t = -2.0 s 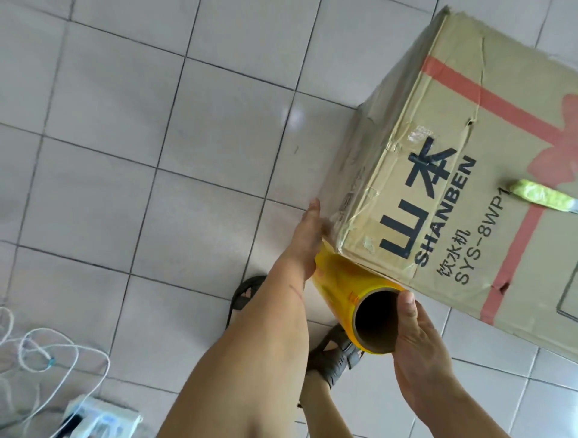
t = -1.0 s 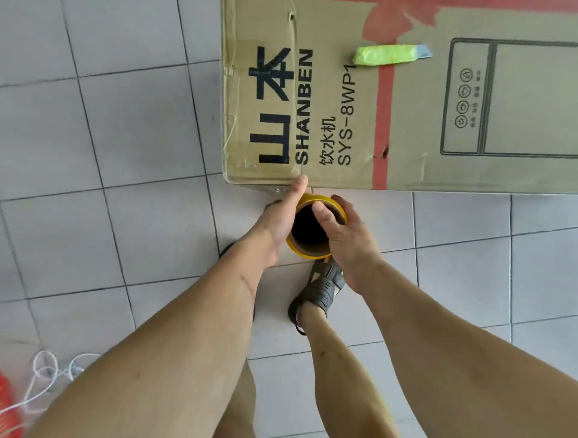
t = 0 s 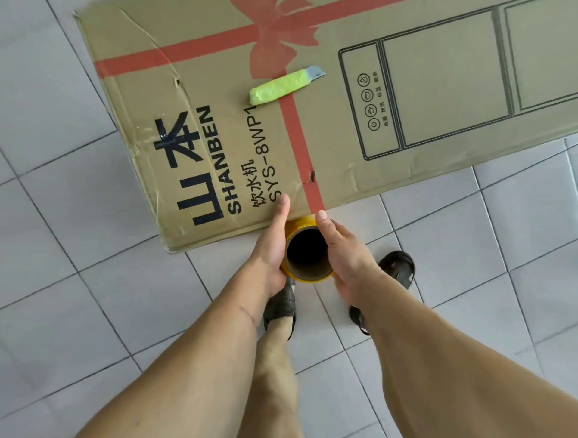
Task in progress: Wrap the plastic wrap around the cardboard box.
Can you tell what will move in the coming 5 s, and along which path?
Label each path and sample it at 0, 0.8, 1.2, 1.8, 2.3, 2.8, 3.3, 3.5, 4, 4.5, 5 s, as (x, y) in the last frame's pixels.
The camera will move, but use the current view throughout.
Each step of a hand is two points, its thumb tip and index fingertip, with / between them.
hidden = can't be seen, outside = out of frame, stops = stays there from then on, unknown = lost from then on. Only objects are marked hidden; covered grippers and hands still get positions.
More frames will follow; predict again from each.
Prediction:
yellow roll of plastic wrap: (307, 248) (348, 234) (375, 228) (411, 233) (434, 213) (462, 216) (478, 205) (490, 205) (506, 199) (531, 187) (559, 175)
left hand: (289, 185)/(317, 223) (333, 181)/(350, 214) (361, 176)/(368, 206) (382, 180)/(406, 215) (417, 166)/(416, 197) (468, 152)/(439, 198) (469, 145)/(468, 188) (473, 145)/(478, 190) (509, 132)/(486, 180) (527, 131)/(509, 172) (552, 120)/(544, 164)
right hand: (310, 208)/(316, 218) (366, 198)/(357, 212) (392, 186)/(379, 200) (420, 196)/(414, 196) (464, 176)/(448, 180) (487, 173)/(464, 184) (509, 164)/(479, 183) (509, 162)/(497, 169) (535, 152)/(510, 168) (576, 141)/(536, 165) outside/(559, 152)

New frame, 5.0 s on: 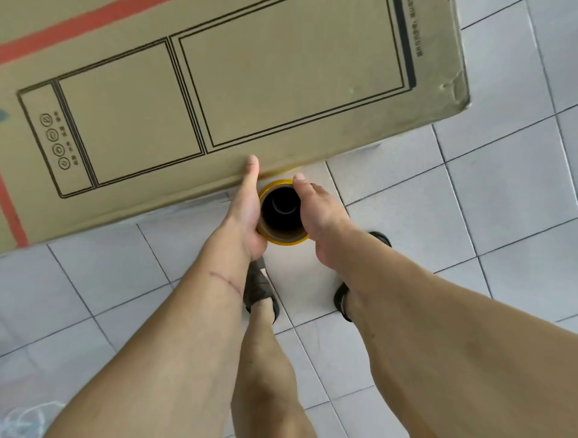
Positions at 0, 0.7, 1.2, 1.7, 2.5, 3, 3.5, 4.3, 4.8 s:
yellow roll of plastic wrap: (284, 211) (316, 215) (337, 206) (353, 197) (400, 177) (436, 168) (453, 174) (487, 154) (510, 132)
left hand: (258, 154)/(294, 195) (292, 155)/(307, 193) (300, 137)/(338, 184) (312, 136)/(363, 174) (369, 117)/(397, 160) (391, 117)/(427, 157) (421, 110)/(450, 157) (441, 96)/(475, 129) (467, 69)/(426, 135)
right hand: (295, 172)/(300, 184) (308, 177)/(328, 177) (334, 157)/(349, 166) (358, 151)/(370, 163) (413, 130)/(407, 157) (435, 132)/(440, 140) (460, 124)/(456, 132) (471, 109)/(466, 116) (494, 88)/(480, 97)

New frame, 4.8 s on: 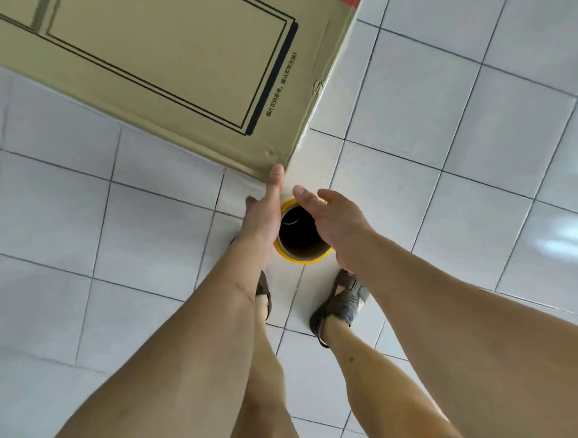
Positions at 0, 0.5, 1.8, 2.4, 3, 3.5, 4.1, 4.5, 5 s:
yellow roll of plastic wrap: (303, 231) (326, 221) (325, 162) (330, 161) (353, 157) (365, 134) (371, 105) (376, 83) (380, 64)
left hand: (280, 150)/(274, 193) (272, 153)/(283, 183) (247, 177)/(268, 168) (242, 169)/(275, 147) (281, 124)/(309, 155) (299, 104)/(342, 118) (298, 87)/(346, 91) (303, 49)/(347, 68) (313, 23)/(345, 58)
right hand: (294, 183)/(313, 192) (300, 179)/(318, 177) (287, 136)/(300, 135) (293, 135)/(298, 136) (319, 126)/(328, 141) (329, 101)/(328, 104) (344, 68)/(341, 71) (345, 42)/(349, 52) (342, 21)/(353, 38)

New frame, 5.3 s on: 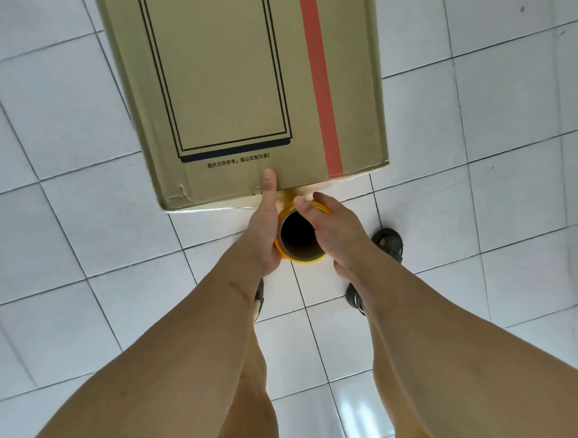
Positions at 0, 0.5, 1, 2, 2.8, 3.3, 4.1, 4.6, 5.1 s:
yellow roll of plastic wrap: (302, 229) (326, 232) (345, 219) (388, 209) (423, 186) (440, 160) (438, 119) (433, 112) (438, 119)
left hand: (272, 168)/(303, 199) (296, 166)/(317, 204) (332, 153)/(335, 187) (347, 155)/(379, 180) (378, 137)/(398, 168) (369, 135)/(355, 169) (376, 136)/(357, 168) (378, 166)/(354, 167) (358, 177)/(350, 157)
right hand: (296, 195)/(311, 192) (316, 192)/(329, 187) (346, 181)/(347, 185) (374, 174)/(377, 168) (411, 153)/(403, 152) (421, 127)/(413, 126) (411, 94)/(404, 101) (403, 94)/(408, 100) (421, 100)/(412, 103)

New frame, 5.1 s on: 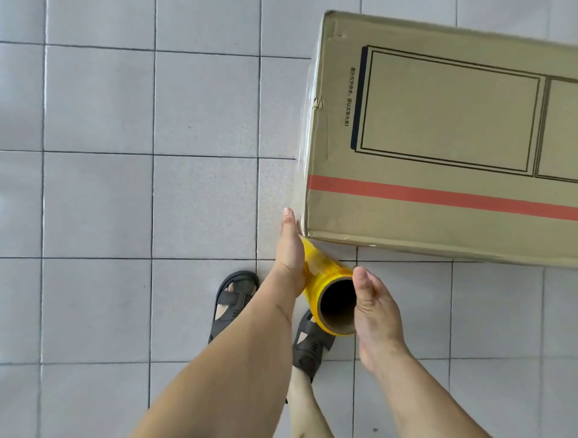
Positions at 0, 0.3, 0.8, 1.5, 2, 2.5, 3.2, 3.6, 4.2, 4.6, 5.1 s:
yellow roll of plastic wrap: (329, 291) (330, 288) (346, 292) (372, 295) (384, 300) (401, 298) (433, 301) (448, 304) (467, 300) (495, 299) (518, 298)
left hand: (294, 210)/(312, 215) (291, 199)/(305, 210) (355, 229)/(351, 265) (389, 239)/(367, 273) (404, 237)/(363, 266) (419, 235)/(393, 273) (463, 237)/(419, 279) (460, 244)/(426, 278) (484, 239)/(436, 271) (533, 245)/(466, 273) (520, 241)/(498, 276)
right hand: (357, 264)/(351, 267) (362, 265)/(354, 265) (363, 253)/(357, 264) (399, 260)/(391, 262) (429, 263)/(404, 261) (445, 269)/(420, 266) (476, 270)/(450, 272) (482, 273)/(464, 273) (512, 278)/(482, 276) (537, 272)/(501, 270) (555, 273)/(524, 268)

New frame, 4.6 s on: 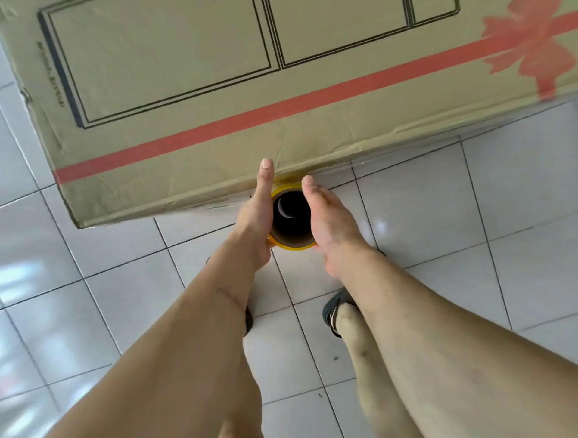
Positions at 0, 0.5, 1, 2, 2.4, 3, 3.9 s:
yellow roll of plastic wrap: (293, 216) (322, 205) (350, 204) (360, 202) (393, 195) (422, 188) (459, 165)
left hand: (270, 149)/(289, 196) (289, 147)/(321, 187) (304, 144)/(352, 186) (352, 134)/(370, 177) (346, 143)/(385, 180) (400, 130)/(398, 175) (451, 103)/(447, 150)
right hand: (300, 174)/(308, 182) (319, 168)/(332, 170) (334, 163)/(350, 160) (371, 161)/(376, 164) (369, 170)/(393, 152) (433, 137)/(435, 155) (492, 117)/(466, 141)

